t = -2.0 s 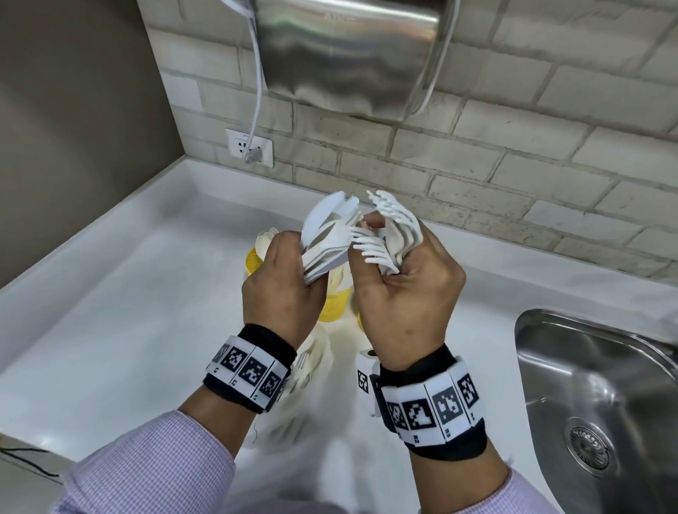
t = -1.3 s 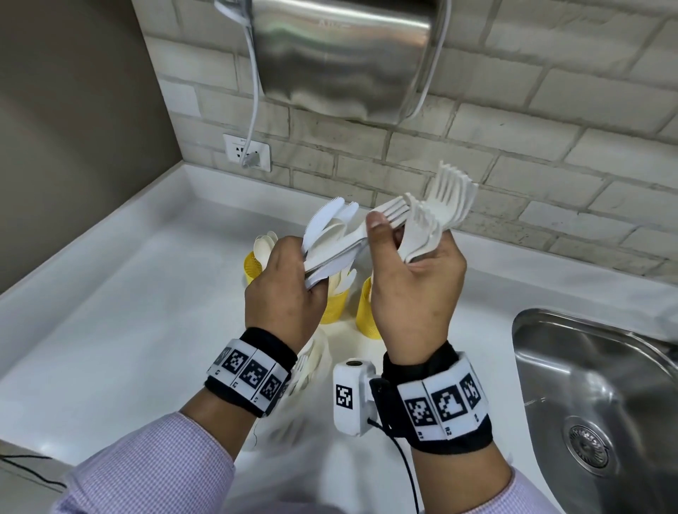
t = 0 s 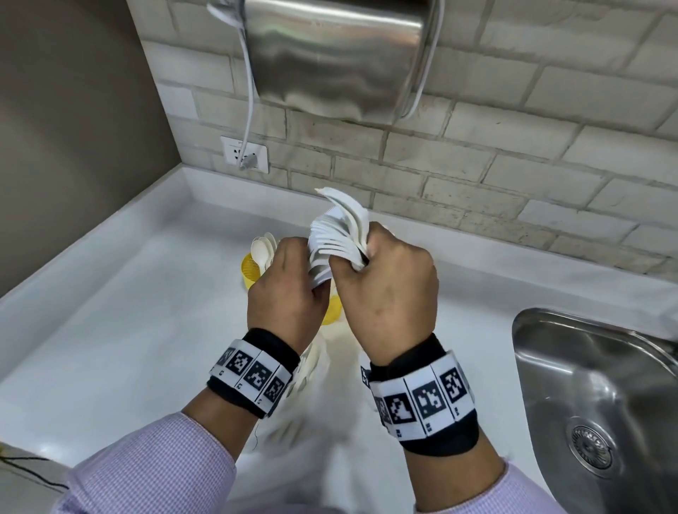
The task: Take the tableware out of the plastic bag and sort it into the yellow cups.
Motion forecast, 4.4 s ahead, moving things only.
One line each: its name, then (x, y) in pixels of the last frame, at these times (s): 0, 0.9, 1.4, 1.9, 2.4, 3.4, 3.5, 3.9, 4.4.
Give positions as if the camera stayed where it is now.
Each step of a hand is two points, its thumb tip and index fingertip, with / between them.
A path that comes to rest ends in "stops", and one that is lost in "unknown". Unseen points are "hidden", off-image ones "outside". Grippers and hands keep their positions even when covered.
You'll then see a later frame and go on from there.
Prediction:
bunch of white plastic forks: (342, 233) (469, 256) (449, 268) (417, 234) (380, 253) (424, 254) (419, 256) (409, 274) (380, 285)
bunch of white plastic spoons and mixed cutlery: (316, 265) (321, 262) (348, 272) (307, 267) (301, 275) (274, 264) (272, 264) (259, 262) (265, 268)
left hand: (321, 269)/(313, 252) (350, 277)/(353, 257) (361, 267)/(371, 253) (338, 269)/(350, 275) (331, 283)/(345, 288) (299, 272)/(302, 281) (296, 273)/(300, 283) (283, 274)/(283, 284) (287, 277)/(290, 288)
right hand: (334, 253)/(358, 262) (456, 215)/(450, 222) (451, 224)/(444, 234) (359, 208)/(376, 206) (339, 233)/(340, 265) (404, 242)/(401, 253) (399, 244)/(397, 256) (390, 268)/(391, 268) (385, 251)/(414, 235)

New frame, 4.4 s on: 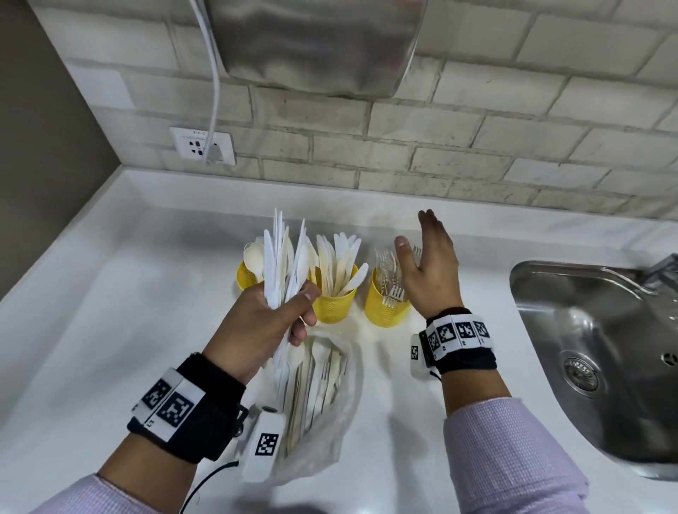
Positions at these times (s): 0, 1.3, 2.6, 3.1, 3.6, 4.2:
bunch of white plastic spoons and mixed cutlery: (283, 284) (275, 297) (282, 295) (279, 303) (281, 305) (297, 299)
bunch of white plastic knives: hidden (297, 274) (309, 281) (331, 261) (350, 249) (516, 184)
left hand: (311, 290)/(316, 300) (307, 301)/(318, 325) (309, 305)/(329, 297) (317, 317)/(327, 341) (315, 320)/(320, 343) (321, 322)/(325, 328)
right hand: (400, 238)/(423, 214) (333, 270)/(323, 237) (326, 241)/(328, 225) (366, 202)/(374, 177) (374, 210)/(355, 217) (522, 160)/(498, 171)

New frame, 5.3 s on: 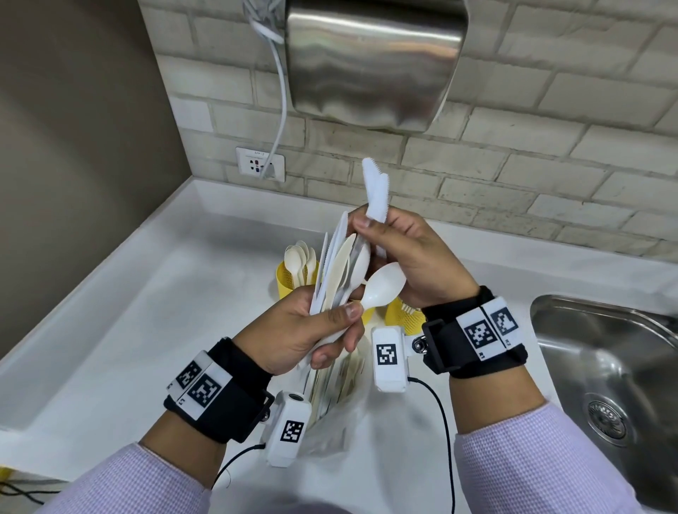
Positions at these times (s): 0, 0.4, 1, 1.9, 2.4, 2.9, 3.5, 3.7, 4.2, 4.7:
bunch of white plastic spoons and mixed cutlery: (339, 284) (341, 282) (329, 265) (322, 264) (317, 266) (325, 266) (317, 261) (310, 258) (313, 262) (320, 259)
bunch of white plastic knives: (375, 207) (428, 187) (400, 189) (376, 215) (434, 191) (396, 214) (513, 203) (482, 205) (403, 233) (362, 225)
left hand: (359, 304)/(357, 324) (361, 307)/(362, 322) (331, 286)/(336, 296) (312, 289)/(321, 276) (309, 293)/(319, 275) (320, 295)/(324, 278) (319, 280)/(326, 290) (324, 273)/(329, 284) (324, 283)/(328, 293) (329, 275)/(340, 267)
right hand: (355, 221)/(344, 235) (440, 147)/(419, 181) (366, 202)/(373, 219) (351, 223)/(350, 228) (395, 189)/(393, 198) (370, 213)/(358, 232) (513, 176)/(480, 199) (437, 178)/(427, 240) (341, 225)/(353, 273) (328, 250)/(336, 257)

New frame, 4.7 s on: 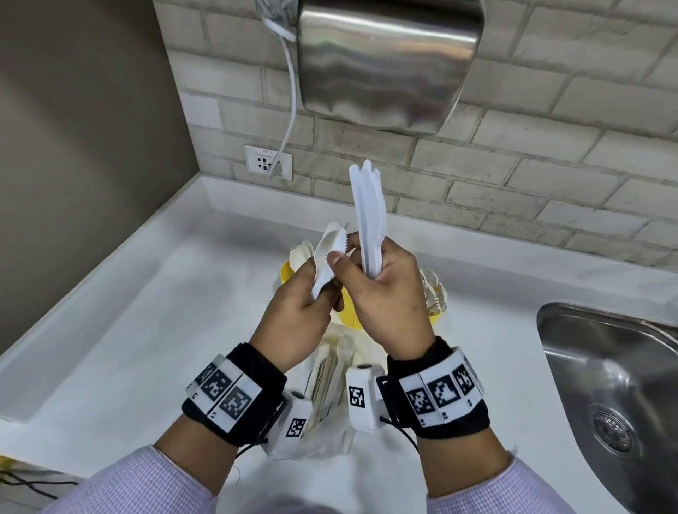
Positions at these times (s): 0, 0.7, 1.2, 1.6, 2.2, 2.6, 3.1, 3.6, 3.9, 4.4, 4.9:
bunch of white plastic spoons and mixed cutlery: (326, 261) (334, 263) (335, 272) (340, 265) (313, 270) (310, 284) (300, 273) (298, 266) (297, 266) (306, 260) (310, 259)
bunch of white plastic knives: (370, 228) (391, 215) (398, 215) (407, 206) (504, 204) (378, 235) (406, 239) (484, 243) (444, 246) (378, 243) (371, 261)
left hand: (334, 277)/(346, 269) (342, 280)/(348, 277) (347, 281)/(358, 277) (348, 278)/(362, 266) (330, 260)/(321, 289) (325, 259)/(333, 277) (316, 251)/(312, 275) (319, 260)/(332, 247) (316, 262)/(326, 267) (329, 270)/(330, 279) (331, 272)/(333, 279)
right hand: (335, 252)/(343, 259) (356, 241)/(363, 234) (361, 239)/(357, 247) (372, 225)/(364, 241) (468, 184)/(452, 219) (336, 230)/(336, 257) (373, 225)/(358, 254) (453, 225)/(433, 246) (419, 232)/(407, 255) (367, 241)/(381, 256) (363, 258)/(375, 273)

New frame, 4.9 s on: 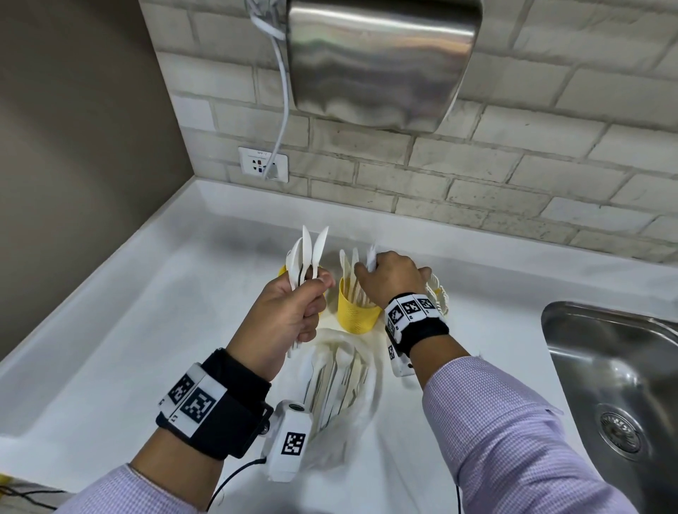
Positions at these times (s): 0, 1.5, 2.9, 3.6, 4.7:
bunch of white plastic spoons and mixed cutlery: (304, 267) (308, 262) (288, 293) (256, 247) (300, 268)
left hand: (327, 280)/(328, 287) (311, 274)/(311, 280) (275, 285)/(309, 323) (271, 259)/(268, 259) (306, 266)/(296, 249)
right hand: (361, 261)/(374, 277) (328, 241)/(333, 249) (294, 276)/(289, 283) (312, 281)/(309, 272) (347, 308)/(334, 298)

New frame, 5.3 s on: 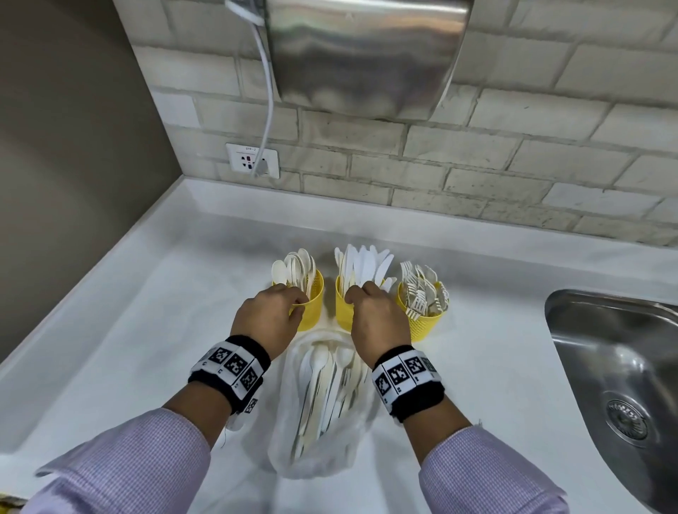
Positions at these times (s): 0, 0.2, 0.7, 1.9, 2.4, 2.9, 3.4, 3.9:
clear plastic bag of cutlery: (324, 403) (324, 403) (327, 397) (327, 389) (326, 391) (329, 393) stops
left hand: (299, 307)/(304, 302) (300, 304)/(305, 297) (322, 418)/(324, 417) (343, 410)/(298, 390) (354, 405)/(304, 387) (345, 410)/(310, 386) (361, 401)/(315, 369) (352, 403)/(321, 375)
right hand: (368, 316)/(349, 298) (367, 317)/(347, 302) (339, 414)/(334, 418) (363, 424)/(355, 421) (359, 403)/(361, 391) (362, 403)/(359, 393) (364, 406)/(365, 401) (369, 391)/(355, 392)

